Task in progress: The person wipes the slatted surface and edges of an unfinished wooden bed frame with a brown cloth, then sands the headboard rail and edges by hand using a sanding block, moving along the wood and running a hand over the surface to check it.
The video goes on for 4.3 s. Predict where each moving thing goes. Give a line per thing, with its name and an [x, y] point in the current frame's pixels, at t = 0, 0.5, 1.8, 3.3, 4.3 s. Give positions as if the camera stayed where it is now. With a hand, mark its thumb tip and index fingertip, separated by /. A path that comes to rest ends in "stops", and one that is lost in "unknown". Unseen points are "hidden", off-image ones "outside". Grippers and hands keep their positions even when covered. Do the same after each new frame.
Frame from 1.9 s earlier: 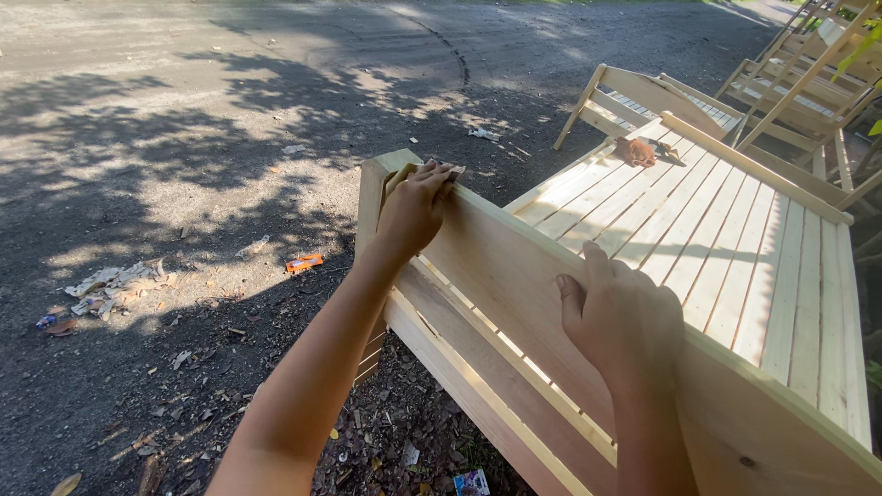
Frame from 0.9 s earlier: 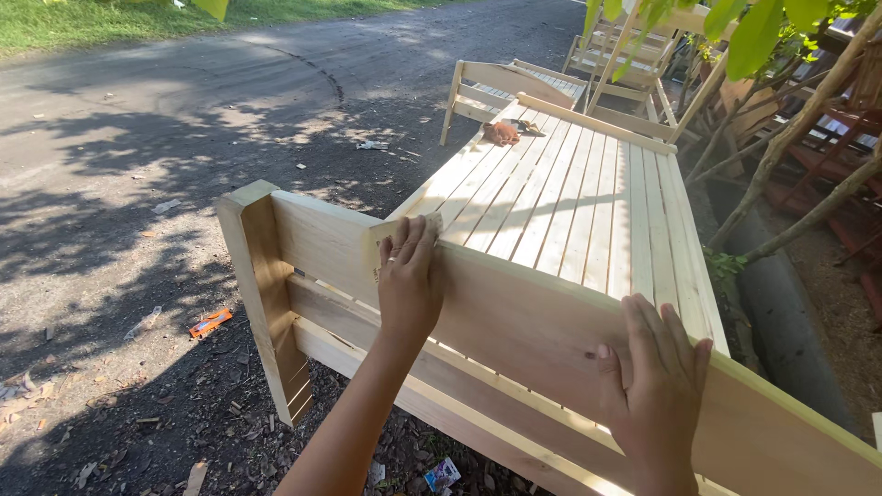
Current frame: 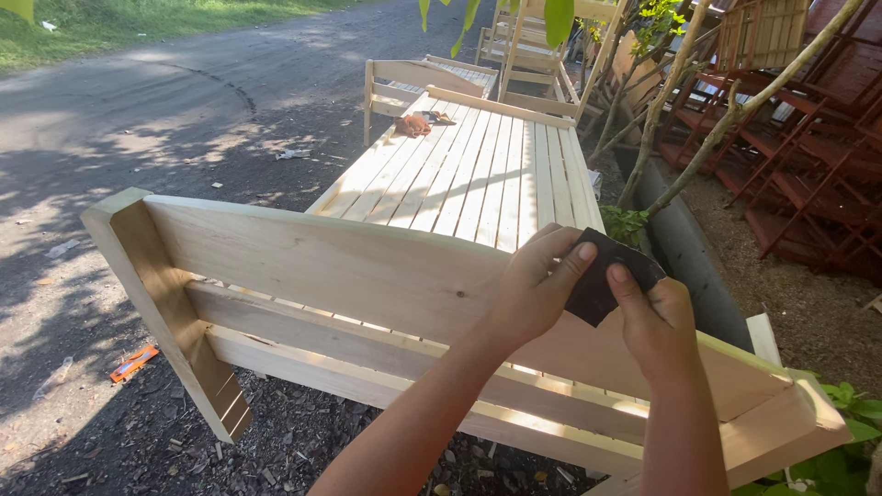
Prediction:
folded sandpaper piece: [604, 276] [466, 235] [492, 267] [673, 348] [629, 325]
left hand: [590, 247]/[599, 244] [414, 233]/[418, 238] [419, 240]/[420, 249] [400, 237]/[401, 257] [396, 242]/[403, 257]
right hand: [613, 269]/[605, 251] [465, 263]/[469, 271] [463, 269]/[465, 242] [661, 337]/[671, 319] [599, 341]/[616, 307]

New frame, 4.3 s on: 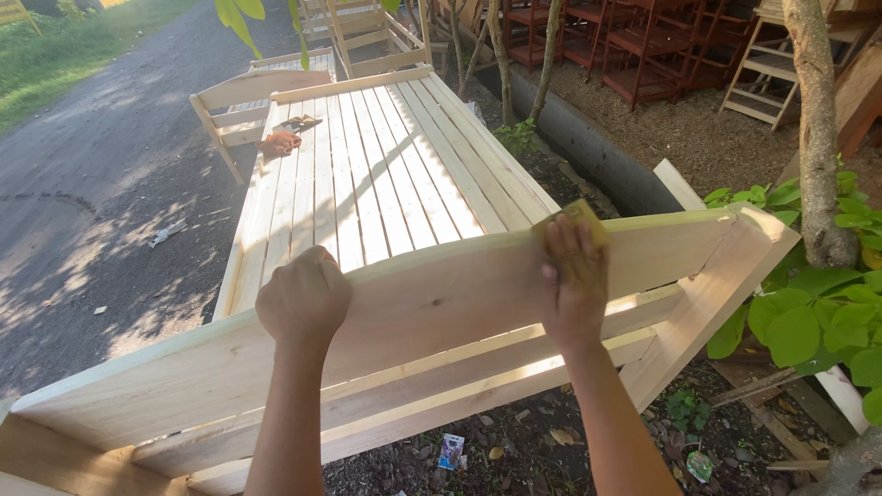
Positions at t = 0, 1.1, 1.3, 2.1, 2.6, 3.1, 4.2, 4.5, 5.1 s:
folded sandpaper piece: [569, 226] [596, 230] [495, 239] [589, 225] [572, 232] [510, 230] [398, 237] [370, 257] [377, 247]
left hand: [317, 268]/[334, 278] [319, 276]/[329, 281] [316, 274]/[327, 278] [319, 272]/[328, 283] [322, 268]/[331, 283] [286, 278]/[301, 278] [230, 290]/[251, 289] [239, 288]/[250, 293] [296, 260]/[265, 220]
right hand: [552, 255]/[551, 216] [567, 242]/[564, 216] [466, 281]/[458, 245] [569, 251]/[566, 215] [539, 244]/[537, 216] [498, 244]/[490, 219] [390, 268]/[383, 237] [370, 290]/[364, 230] [416, 207]/[425, 146]

